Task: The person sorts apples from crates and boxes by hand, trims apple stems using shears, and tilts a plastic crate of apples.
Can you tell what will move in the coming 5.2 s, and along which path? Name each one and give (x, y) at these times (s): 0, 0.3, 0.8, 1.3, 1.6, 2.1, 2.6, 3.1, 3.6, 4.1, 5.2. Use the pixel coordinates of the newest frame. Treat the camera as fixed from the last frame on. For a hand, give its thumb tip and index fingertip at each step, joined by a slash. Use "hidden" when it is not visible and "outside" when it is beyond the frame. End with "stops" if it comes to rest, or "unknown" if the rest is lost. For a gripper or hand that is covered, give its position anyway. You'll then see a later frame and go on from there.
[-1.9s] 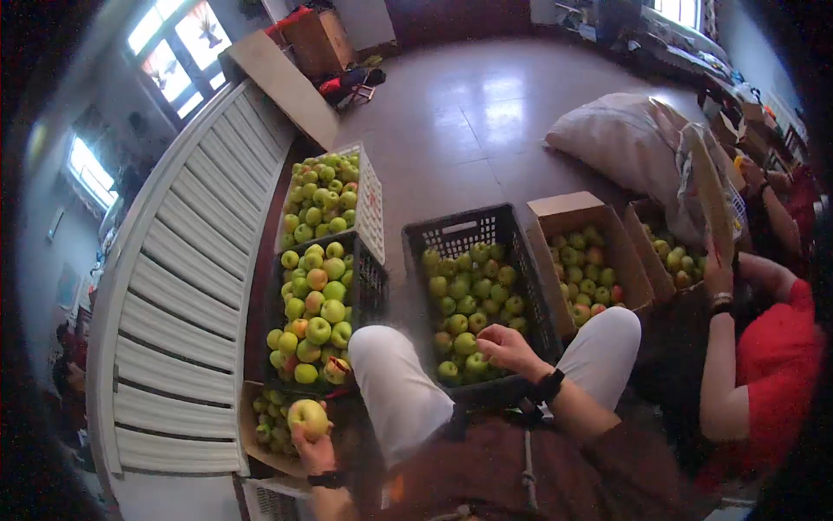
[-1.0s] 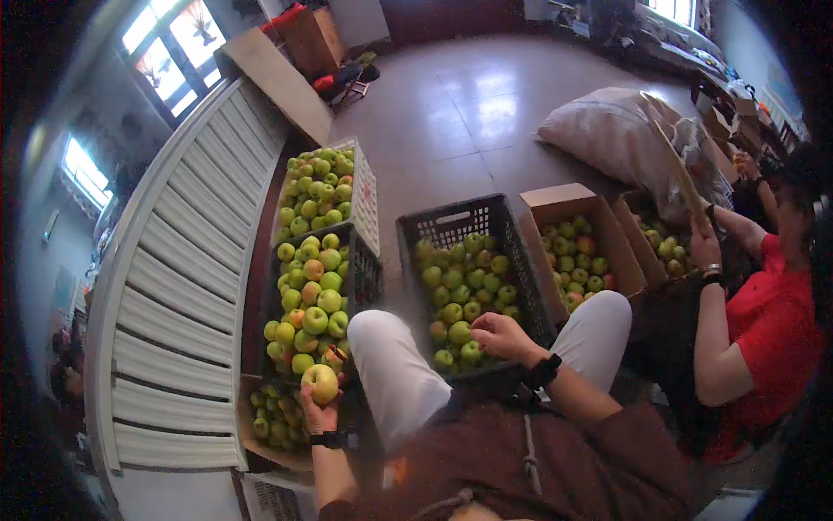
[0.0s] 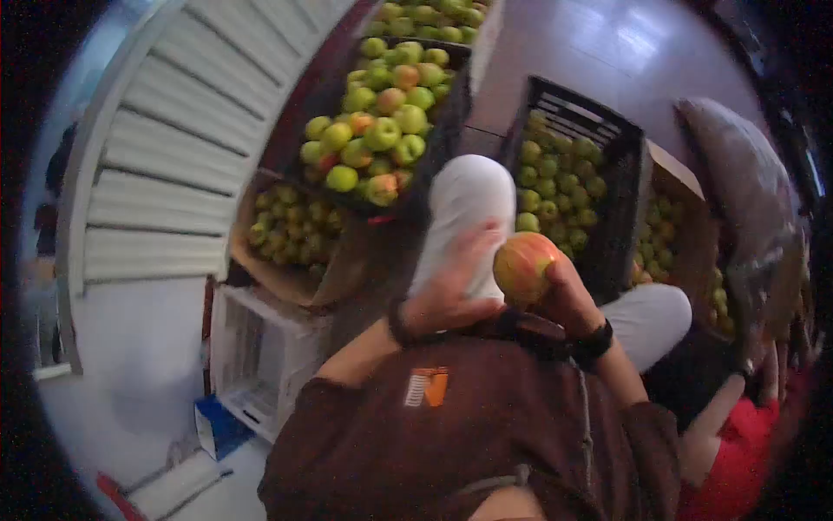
large yellow apple with red blush: (525, 267) (575, 231) (555, 230) (552, 231) (561, 226) (561, 231) (561, 231) (561, 231) (561, 231) (567, 230) (572, 208)
red-handled shears: (383, 208) (383, 208) (389, 204) (390, 207) (362, 196) (575, 220) (590, 247) (566, 243) (648, 250) (663, 240) (629, 239)
left hand: (504, 307)/(495, 239) (389, 238)/(374, 227) (394, 214)/(390, 209) (391, 220)/(391, 214) (360, 211)/(361, 204) (560, 213)/(574, 193) (572, 232)/(573, 205) (559, 194)/(582, 225) (617, 119)/(613, 116) (571, 220)/(569, 199) (580, 235)/(578, 180)
right hand: (553, 257)/(518, 236) (594, 215)/(579, 211) (548, 225)/(568, 222) (545, 224)/(561, 219) (559, 208)/(565, 207) (597, 240)/(569, 219) (584, 276)/(581, 231) (556, 268)/(564, 232) (625, 262)/(633, 245) (638, 248)/(643, 243) (616, 264)/(633, 241)

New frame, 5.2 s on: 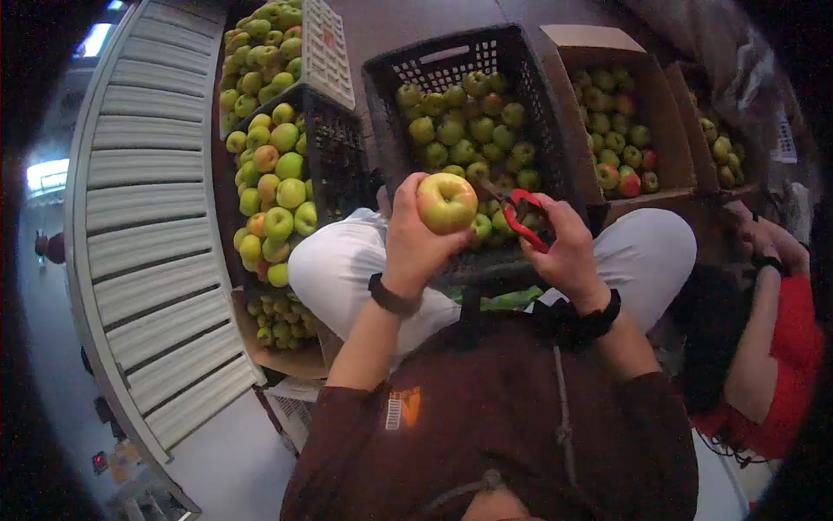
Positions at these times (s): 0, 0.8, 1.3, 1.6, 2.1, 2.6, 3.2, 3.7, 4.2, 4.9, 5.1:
large yellow apple with red blush: (446, 203) (440, 214) (450, 214) (429, 217) (417, 211) (443, 217) (467, 204) (630, 102) (613, 144) (618, 130) (618, 130)
red-handled shears: (518, 211) (502, 195) (465, 199) (438, 202) (386, 209) (414, 190) (434, 184) (438, 200) (447, 192) (458, 195) (458, 192)
left hand: (467, 231)/(425, 176) (412, 218)/(447, 198) (430, 205)/(457, 198) (411, 208)/(432, 194) (410, 203)/(421, 190) (458, 223)/(441, 192) (460, 209)/(444, 177) (428, 187)/(434, 176) (440, 180)/(444, 171) (448, 179)/(449, 171) (457, 180)/(453, 172)
right hand: (534, 233)/(540, 195) (482, 216)/(507, 185) (449, 241)/(461, 204) (432, 247)/(435, 191) (446, 220)/(449, 201) (463, 215)/(449, 196) (475, 196)/(458, 193) (633, 92)/(631, 94) (604, 143)/(624, 146) (612, 94)/(617, 98) (539, 95)/(541, 82)

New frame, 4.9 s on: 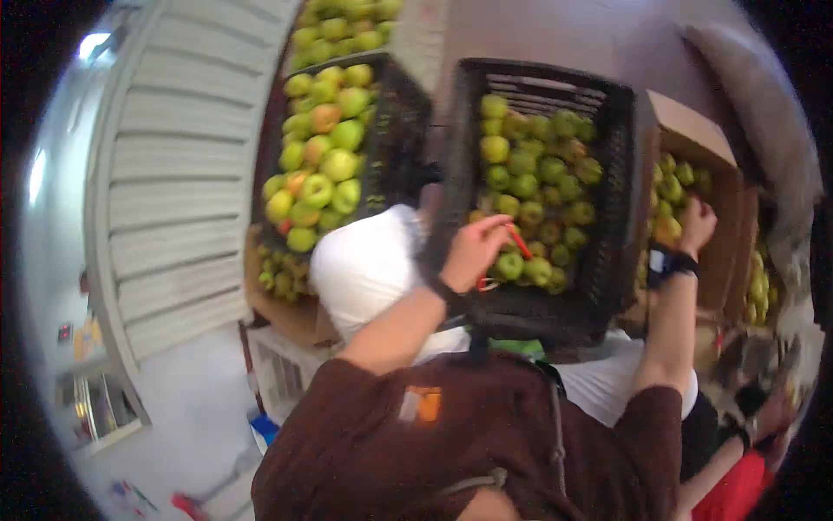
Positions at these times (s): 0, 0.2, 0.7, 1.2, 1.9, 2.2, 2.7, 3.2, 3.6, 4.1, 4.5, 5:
red-handled shears: (508, 247) (509, 244) (525, 288) (530, 296) (560, 277) (542, 279) (540, 287) (547, 279) (540, 279) (534, 282) (534, 284) (491, 319)
green-yellow apple with orange-red patch: (328, 248) (328, 248) (328, 248) (328, 248) (328, 251) (334, 241) (284, 263) (258, 300) (299, 264) (324, 238) (328, 255) (321, 261)
left hand: (506, 229)/(509, 218) (513, 233)/(512, 219) (536, 263)/(533, 239) (517, 304)/(532, 286) (325, 258)/(309, 250) (347, 251)/(324, 232) (295, 280)/(278, 254) (264, 327)/(242, 279) (303, 263)/(288, 248) (339, 250)/(314, 224) (328, 258)/(308, 241) (500, 330)/(501, 293)
right hand: (690, 198)/(692, 201) (629, 184)/(635, 168) (509, 292)/(546, 253) (529, 290)/(536, 284) (540, 287)/(545, 273) (531, 290)/(542, 278) (525, 295)/(534, 282) (530, 291)/(542, 278) (525, 290)/(539, 276) (529, 298)/(539, 284) (524, 301)/(540, 285) (478, 338)/(520, 300)

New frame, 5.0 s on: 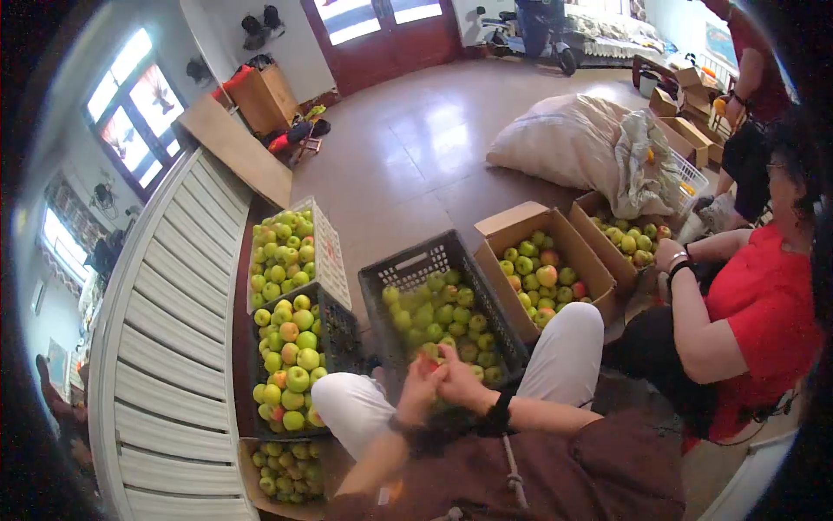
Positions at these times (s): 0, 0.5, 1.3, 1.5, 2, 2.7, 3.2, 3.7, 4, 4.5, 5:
red-handled shears: (428, 366) (335, 315) (326, 274) (331, 261) (316, 284) (398, 365) (412, 371) (404, 365) (379, 356) (318, 378) (240, 445)
left hand: (434, 363)/(427, 353) (342, 302)/(348, 316) (331, 274)/(340, 278) (338, 261)/(345, 265) (325, 277)/(330, 286) (402, 350)/(401, 363) (420, 355)/(422, 361) (411, 346)/(414, 354) (391, 357)/(390, 356) (325, 390)/(327, 374) (246, 458)/(236, 456)
right hand: (427, 378)/(439, 349) (470, 430)/(479, 429) (481, 447)/(485, 452) (464, 449)/(469, 455) (441, 445)/(451, 444) (445, 382)/(450, 376) (419, 388)/(413, 377) (418, 379)/(415, 365) (389, 389)/(393, 354) (330, 407)/(331, 358) (418, 374)/(418, 354)

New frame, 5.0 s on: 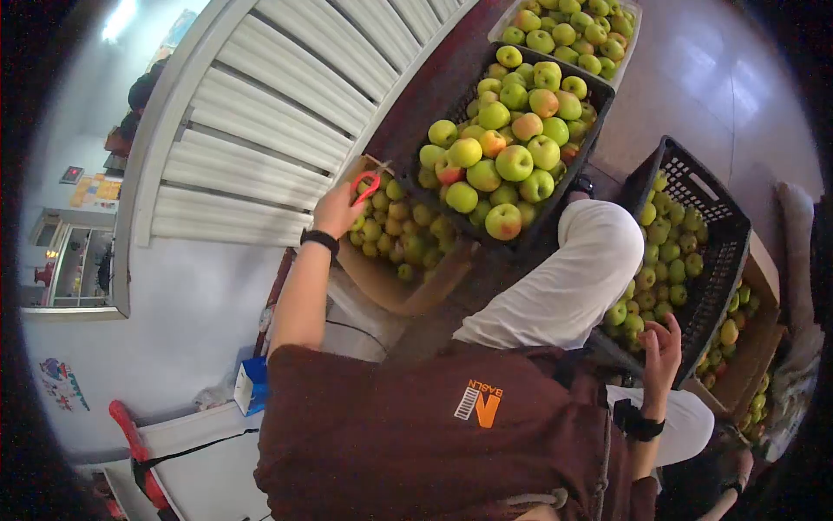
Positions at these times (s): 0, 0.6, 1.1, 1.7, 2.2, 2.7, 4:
red-handled shears: (368, 184) (385, 181) (400, 177) (397, 170) (393, 164) stops
left hand: (362, 204)/(351, 192) (370, 197)/(365, 183) (390, 173)/(390, 167) (488, 127)/(482, 98) (706, 151)/(704, 145) (677, 113)/(680, 112) (722, 272)/(727, 247)
right hand: (650, 332)/(665, 311) (644, 332)/(656, 315) (642, 334)/(652, 318) (674, 334)/(680, 326) (659, 311)/(656, 307) (654, 208)/(654, 202) (731, 275)/(719, 255)

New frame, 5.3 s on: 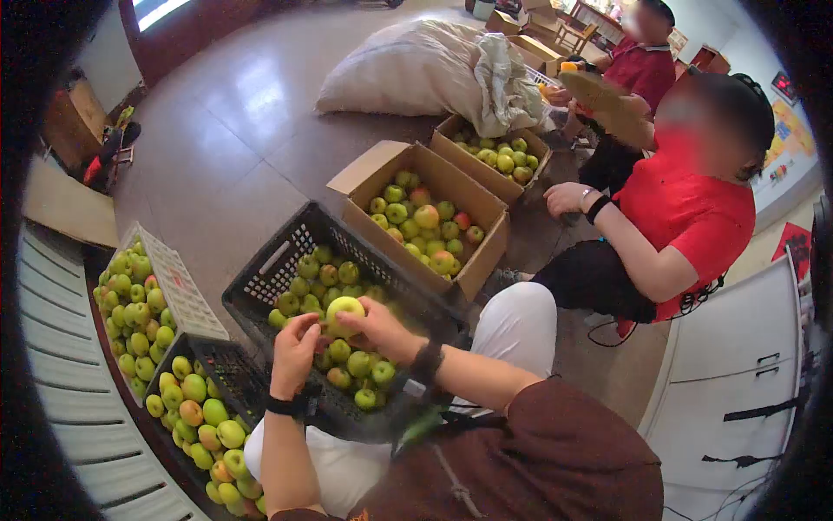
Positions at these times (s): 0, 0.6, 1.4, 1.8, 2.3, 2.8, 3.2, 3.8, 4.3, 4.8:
light green apple: (345, 315) (442, 243) (442, 263) (439, 262) (438, 267) stops
left hand: (315, 326)/(317, 315) (303, 316)/(308, 310) (296, 312)/(301, 307) (276, 306)/(282, 301) (257, 301)/(265, 298) (241, 306)/(254, 312) (236, 307)/(246, 311) (236, 315)/(239, 313) (224, 314)/(229, 312) (225, 312)/(231, 309)
right hand: (340, 310)/(342, 308) (433, 240)/(450, 238) (438, 261)/(450, 263) (440, 275)/(445, 268) (366, 262)/(364, 261) (357, 391)/(358, 390) (360, 421)/(360, 416) (347, 411)/(345, 403) (328, 384)/(320, 377) (335, 379)/(332, 376)

